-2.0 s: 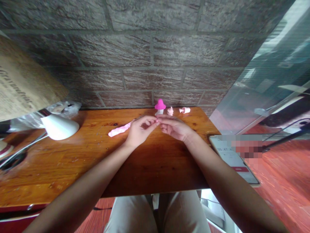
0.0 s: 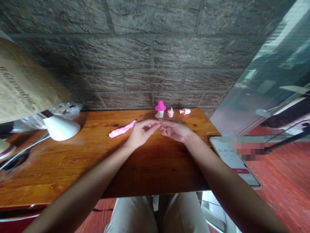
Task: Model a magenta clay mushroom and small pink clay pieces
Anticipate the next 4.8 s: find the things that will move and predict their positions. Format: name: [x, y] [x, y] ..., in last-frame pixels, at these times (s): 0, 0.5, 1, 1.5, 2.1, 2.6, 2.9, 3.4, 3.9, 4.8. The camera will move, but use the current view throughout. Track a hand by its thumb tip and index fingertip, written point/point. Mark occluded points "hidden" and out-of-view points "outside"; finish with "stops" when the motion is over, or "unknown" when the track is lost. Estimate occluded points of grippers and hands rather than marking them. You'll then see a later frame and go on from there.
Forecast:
small pink clay piece: [159, 124] [159, 121] [158, 121] [165, 122] stops
left hand: [160, 126]/[161, 124] [159, 124]/[159, 122] [159, 124]/[159, 121] [156, 121]/[156, 121] [168, 144]/[169, 146] stops
right hand: [157, 121]/[158, 120] [157, 120]/[158, 120] [158, 120]/[159, 119] [166, 121]/[164, 122] [164, 123]/[162, 121] [164, 125]/[162, 123] [164, 124]/[162, 122] [164, 124]/[162, 122] [165, 124]/[162, 122] [182, 113]/[192, 106]

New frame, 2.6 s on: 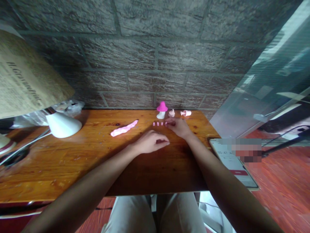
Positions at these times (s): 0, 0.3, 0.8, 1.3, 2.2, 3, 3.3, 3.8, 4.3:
pale pink clay mushroom figure: [186, 113] [186, 113] [186, 113] [186, 113] [186, 112] [189, 109] [171, 109] [163, 115] [163, 116]
left hand: [168, 144]/[170, 145] [168, 144]/[169, 145] [168, 144]/[169, 146] [168, 144]/[169, 146] [168, 143]/[169, 145] [167, 134]/[168, 133] [156, 116]/[156, 109] [160, 120]/[162, 116] [160, 120]/[160, 119]
right hand: [165, 125]/[163, 123] [165, 125]/[163, 123] [165, 125]/[163, 123] [166, 125]/[164, 123] [183, 114]/[193, 108] [186, 108]/[186, 108] [171, 112]/[171, 106] [164, 121]/[163, 111] [163, 124]/[162, 113]

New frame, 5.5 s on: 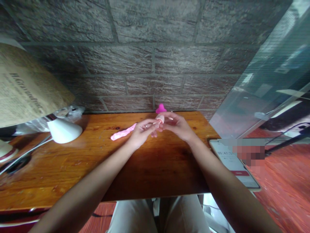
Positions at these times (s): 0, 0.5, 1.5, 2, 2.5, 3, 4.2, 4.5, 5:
right hand: [161, 127]/[159, 116] [161, 127]/[159, 114] [163, 119]/[160, 112] [163, 119]/[160, 112] [162, 120]/[160, 117] [163, 117]/[162, 118] [161, 120]/[160, 119] [161, 121]/[159, 120] [162, 117]/[161, 116]

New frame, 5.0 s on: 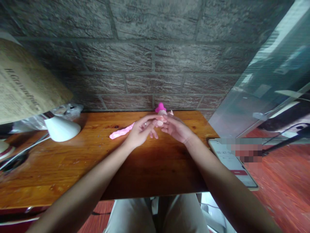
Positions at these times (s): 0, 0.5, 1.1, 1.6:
pale pink clay mushroom figure: [161, 118] [160, 118] [155, 116] [153, 117]
left hand: [158, 123]/[160, 118] [157, 122]/[155, 124] [157, 123]/[155, 119] [154, 121]/[153, 120]
right hand: [162, 117]/[160, 116] [159, 123]/[160, 112] [159, 124]/[160, 115] [155, 126]/[152, 122]

